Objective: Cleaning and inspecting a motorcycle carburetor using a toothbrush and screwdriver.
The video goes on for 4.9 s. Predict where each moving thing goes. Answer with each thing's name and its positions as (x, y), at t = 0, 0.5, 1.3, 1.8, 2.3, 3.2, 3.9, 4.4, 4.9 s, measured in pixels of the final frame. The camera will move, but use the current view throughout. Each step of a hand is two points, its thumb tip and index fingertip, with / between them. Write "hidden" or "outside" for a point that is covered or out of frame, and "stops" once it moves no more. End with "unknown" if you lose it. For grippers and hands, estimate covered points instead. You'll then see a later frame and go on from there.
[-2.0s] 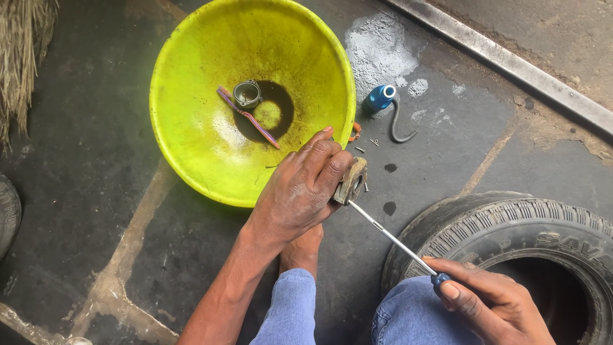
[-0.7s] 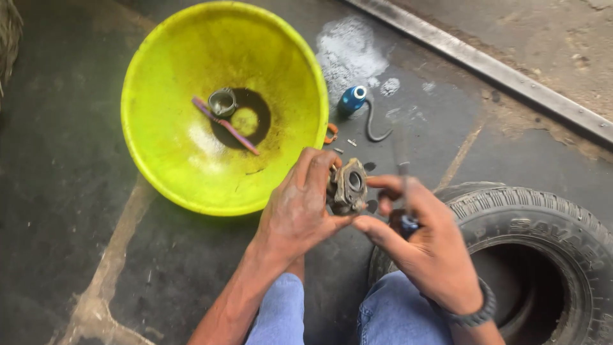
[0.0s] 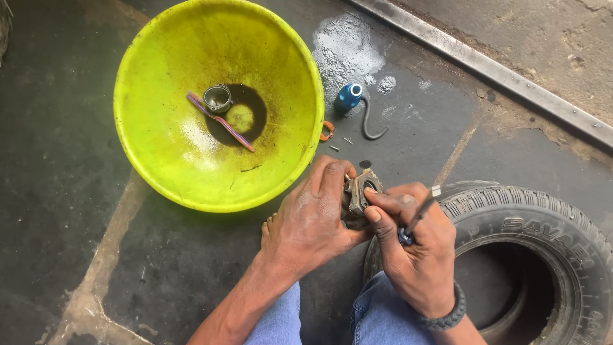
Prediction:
grey metal carburetor body: (360, 199) (322, 189) (275, 227) (311, 218) (322, 234) (323, 243) (306, 235) (330, 206) (337, 205)
blue-handled screwdriver: (420, 215) (414, 170) (408, 166) (427, 171) (427, 169) (414, 162) (346, 233) (347, 276) (376, 283)
left hand: (378, 222)/(349, 173) (350, 214)/(310, 167) (278, 217)/(286, 221) (324, 221)/(319, 205) (331, 237)/(314, 215) (328, 248)/(317, 218) (308, 248)/(301, 220) (329, 227)/(315, 189) (343, 222)/(326, 193)
right hand: (367, 209)/(370, 193) (389, 195)/(396, 175) (403, 191)/(411, 172) (416, 199)/(427, 182) (415, 196)/(427, 180) (405, 189)/(418, 174) (350, 259)/(358, 245) (349, 307)/(360, 291) (377, 312)/(387, 297)

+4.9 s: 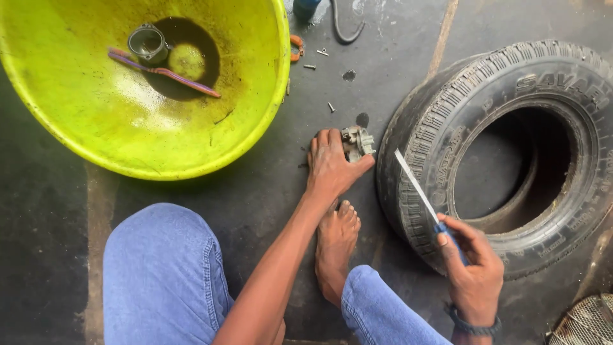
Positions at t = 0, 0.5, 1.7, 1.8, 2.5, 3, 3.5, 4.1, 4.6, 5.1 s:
grey metal carburetor body: (356, 144) (348, 193) (351, 190) (357, 192) (335, 128) (314, 128) (310, 126) (313, 126) (310, 123) (342, 148)
blue-handled screwdriver: (429, 207) (424, 202) (424, 205) (423, 196) (385, 215) (364, 199) (362, 200) (361, 186) (354, 182) (355, 138)
left hand: (369, 159)/(340, 135) (364, 205)/(330, 182) (366, 207)/(355, 155) (353, 215)/(360, 174) (322, 109)/(343, 111) (298, 116)/(320, 114) (292, 113)/(313, 112) (300, 115)/(319, 111) (301, 115)/(318, 109) (334, 139)/(345, 142)
right hand: (441, 234)/(446, 216) (429, 227)/(438, 216) (429, 232)/(439, 220) (429, 227)/(439, 215) (403, 255)/(400, 232) (385, 233)/(373, 211) (385, 229)/(371, 207) (381, 212)/(366, 189) (368, 208)/(356, 181) (362, 182)/(356, 154)

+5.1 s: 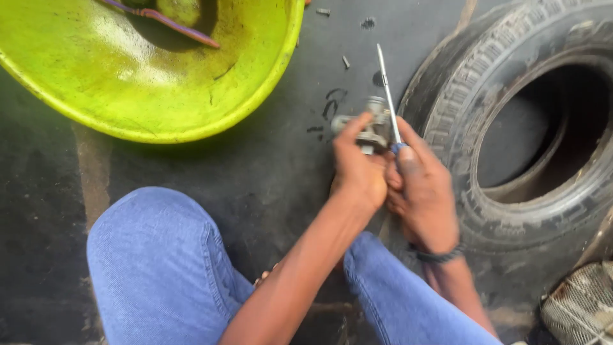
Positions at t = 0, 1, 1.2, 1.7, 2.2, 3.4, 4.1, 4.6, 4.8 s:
grey metal carburetor body: (369, 127) (368, 100) (358, 100) (342, 95) (336, 96) (339, 99) (362, 116) (351, 100) (354, 102)
blue-handled screwdriver: (393, 115) (407, 191) (403, 188) (400, 189) (396, 188) (389, 192) (368, 179) (413, 190) (409, 189)
left hand: (362, 116)/(372, 120) (348, 89)/(365, 84) (345, 90)/(352, 87) (337, 92)/(330, 82) (336, 94)/(318, 82) (329, 98)/(335, 83) (352, 118)/(365, 98) (320, 76)/(364, 81) (330, 85)/(359, 86)
right hand: (400, 165)/(390, 133) (434, 232)/(415, 201) (432, 229)/(411, 197) (432, 217)/(402, 190) (429, 218)/(396, 190) (416, 217)/(384, 184) (392, 219)/(375, 186) (434, 235)/(426, 196) (428, 229)/(420, 193)

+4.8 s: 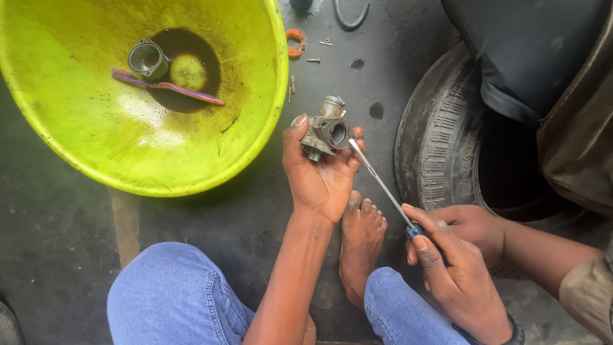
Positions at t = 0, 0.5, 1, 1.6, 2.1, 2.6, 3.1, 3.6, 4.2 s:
grey metal carburetor body: (324, 131) (328, 134) (321, 137) (314, 133) (315, 136) (330, 141) (326, 140) (318, 145) (316, 144)
blue-handled screwdriver: (395, 204) (399, 206) (387, 208) (382, 196) (382, 201) (412, 226) (391, 218) (381, 215) (378, 208)
left hand: (297, 120)/(328, 117) (301, 117)/(336, 123) (299, 128)/(316, 127) (289, 128)/(316, 126) (292, 129)/(319, 129) (309, 128)/(331, 124) (305, 132)/(320, 125) (297, 137)/(314, 135) (296, 141)/(314, 138)
right hand: (417, 243)/(407, 207) (419, 241)/(409, 206) (412, 237)/(390, 210) (399, 223)/(391, 196) (398, 223)/(388, 196) (440, 243)/(401, 227) (412, 240)/(387, 217) (391, 239)/(378, 208) (383, 233)/(379, 204)

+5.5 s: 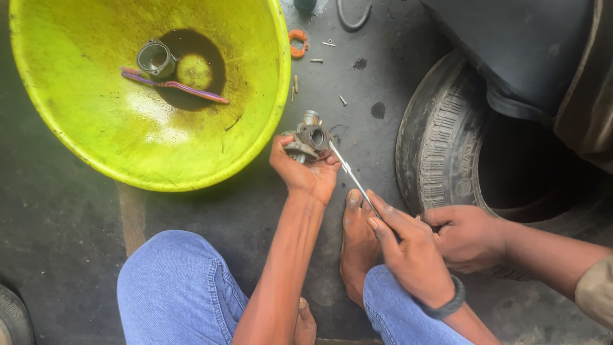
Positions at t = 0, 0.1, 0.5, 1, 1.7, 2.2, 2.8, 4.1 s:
grey metal carburetor body: (306, 139) (308, 143) (312, 142) (313, 151) (329, 164) (332, 153) (292, 142) (203, 138)
blue-handled screwdriver: (367, 198) (369, 205) (376, 203) (379, 217) (407, 243) (408, 229) (378, 213) (311, 200)
left hand: (288, 134)/(309, 133) (288, 136)/(310, 131) (293, 134)/(320, 135) (292, 139)/(330, 133) (307, 148)/(346, 144) (306, 143)/(344, 136) (260, 136)/(286, 124) (164, 136)/(198, 113)
right hand: (374, 220)/(370, 194) (387, 222)/(379, 194) (389, 226)/(376, 203) (406, 251)/(388, 228) (434, 280)/(425, 245) (435, 265)/(417, 232) (409, 240)/(376, 212) (341, 217)/(312, 213)

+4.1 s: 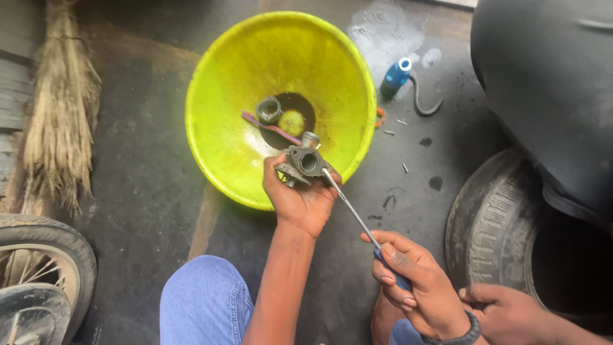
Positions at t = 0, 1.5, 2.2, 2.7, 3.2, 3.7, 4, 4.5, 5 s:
grey metal carburetor body: (302, 161) (288, 175) (321, 100) (292, 106) (274, 110) (273, 105) (301, 132) (306, 140) (282, 77)
blue-handled screwdriver: (366, 231) (408, 209) (375, 22) (335, 70) (329, 113) (375, 141) (335, 107) (337, 89) (362, 134)
left hand: (278, 153)/(304, 144) (258, 159)/(289, 148) (262, 98)/(328, 98) unknown
right hand: (389, 250)/(363, 242) (394, 216)/(394, 207) (345, 44)/(344, 36) (332, 2)/(329, 4) (336, 136)/(330, 129) (364, 162)/(362, 151) (307, 162)/(323, 99) (336, 145)/(328, 115) (362, 166)/(351, 135)

